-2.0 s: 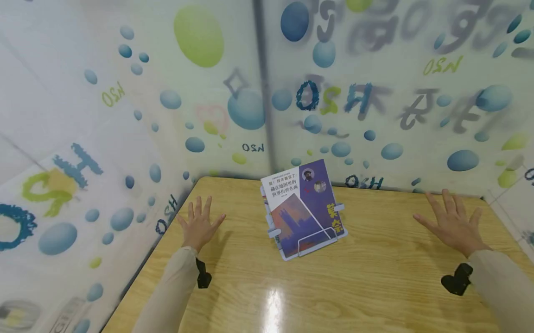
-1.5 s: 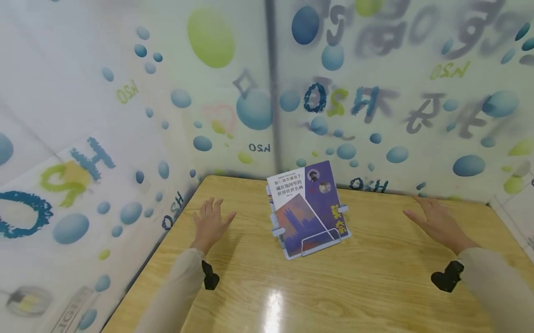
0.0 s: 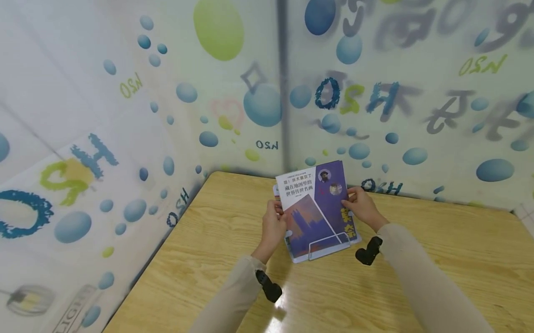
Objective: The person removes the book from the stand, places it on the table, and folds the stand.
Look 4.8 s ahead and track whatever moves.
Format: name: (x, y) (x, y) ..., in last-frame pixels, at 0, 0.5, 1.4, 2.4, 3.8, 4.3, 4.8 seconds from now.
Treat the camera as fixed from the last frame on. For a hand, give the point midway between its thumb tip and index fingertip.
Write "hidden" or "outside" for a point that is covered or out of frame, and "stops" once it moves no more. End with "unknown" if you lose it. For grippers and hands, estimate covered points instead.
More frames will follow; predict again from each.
purple paperback book: (315, 209) (314, 202) (322, 186) (384, 198) (459, 297) (461, 301) (446, 299)
left hand: (280, 209) (278, 206) (281, 187) (329, 188) (396, 274) (396, 276) (394, 272)
right hand: (341, 196) (341, 191) (351, 177) (417, 195) (488, 295) (491, 294) (497, 285)

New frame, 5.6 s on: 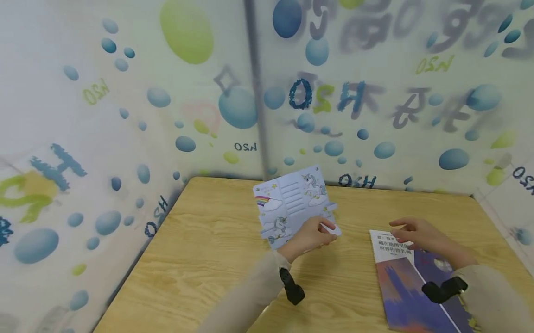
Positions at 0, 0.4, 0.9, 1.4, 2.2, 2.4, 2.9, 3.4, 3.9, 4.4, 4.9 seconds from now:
light blue unicorn book stand: (295, 208) (295, 208) (295, 208) (290, 208) (291, 210) (290, 212) (289, 215) (291, 217) stops
left hand: (332, 233) (296, 223) (258, 219) (258, 209) (262, 218) (266, 221) (270, 231) (271, 232) (271, 231) (271, 231) (279, 235)
right hand: (386, 229) (342, 217) (323, 193) (320, 191) (315, 189) (312, 189) (306, 188) (315, 210) (310, 242) (311, 240) (316, 239)

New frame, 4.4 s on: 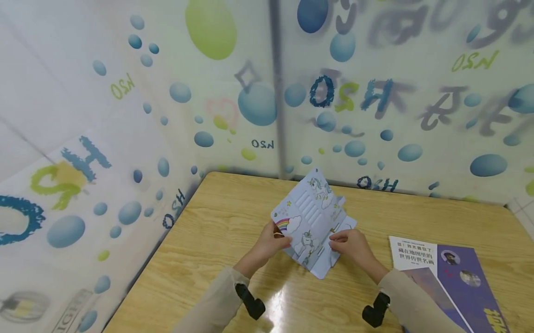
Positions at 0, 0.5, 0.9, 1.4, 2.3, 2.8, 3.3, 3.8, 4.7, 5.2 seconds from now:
light blue unicorn book stand: (314, 223) (316, 224) (324, 228) (329, 231) (329, 226) (338, 230) (351, 236) (350, 234) stops
left hand: (286, 231) (294, 235) (311, 246) (315, 250) (304, 207) (330, 204) (359, 209) (317, 210) (316, 238) (318, 244)
right hand: (326, 243) (332, 241) (343, 241) (348, 242) (309, 251) (329, 246) (351, 249) stops

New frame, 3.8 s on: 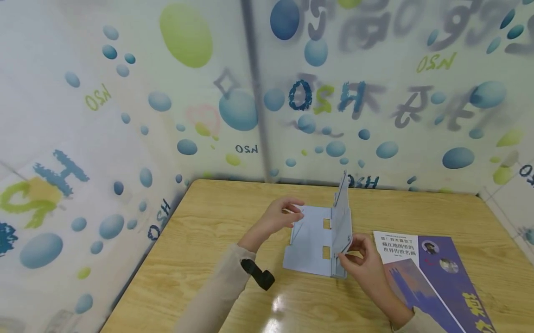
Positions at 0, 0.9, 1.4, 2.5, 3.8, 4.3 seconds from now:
light blue unicorn book stand: (333, 232) (331, 231) (331, 232) (330, 232) (308, 225) (303, 232)
left hand: (301, 211) (302, 238) (305, 244) (328, 202) (275, 209) (264, 224)
right hand: (339, 247) (336, 247) (335, 246) (331, 247) (282, 247) (272, 256)

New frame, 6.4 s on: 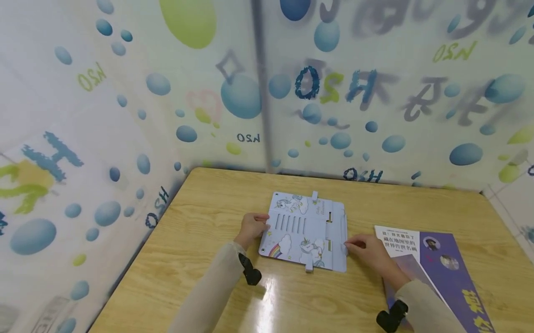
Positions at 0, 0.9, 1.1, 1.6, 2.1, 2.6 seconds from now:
left hand: (265, 223) (264, 223) (265, 223) (265, 222) (266, 211) (305, 195)
right hand: (341, 245) (340, 248) (338, 248) (331, 249) (327, 255) (307, 276)

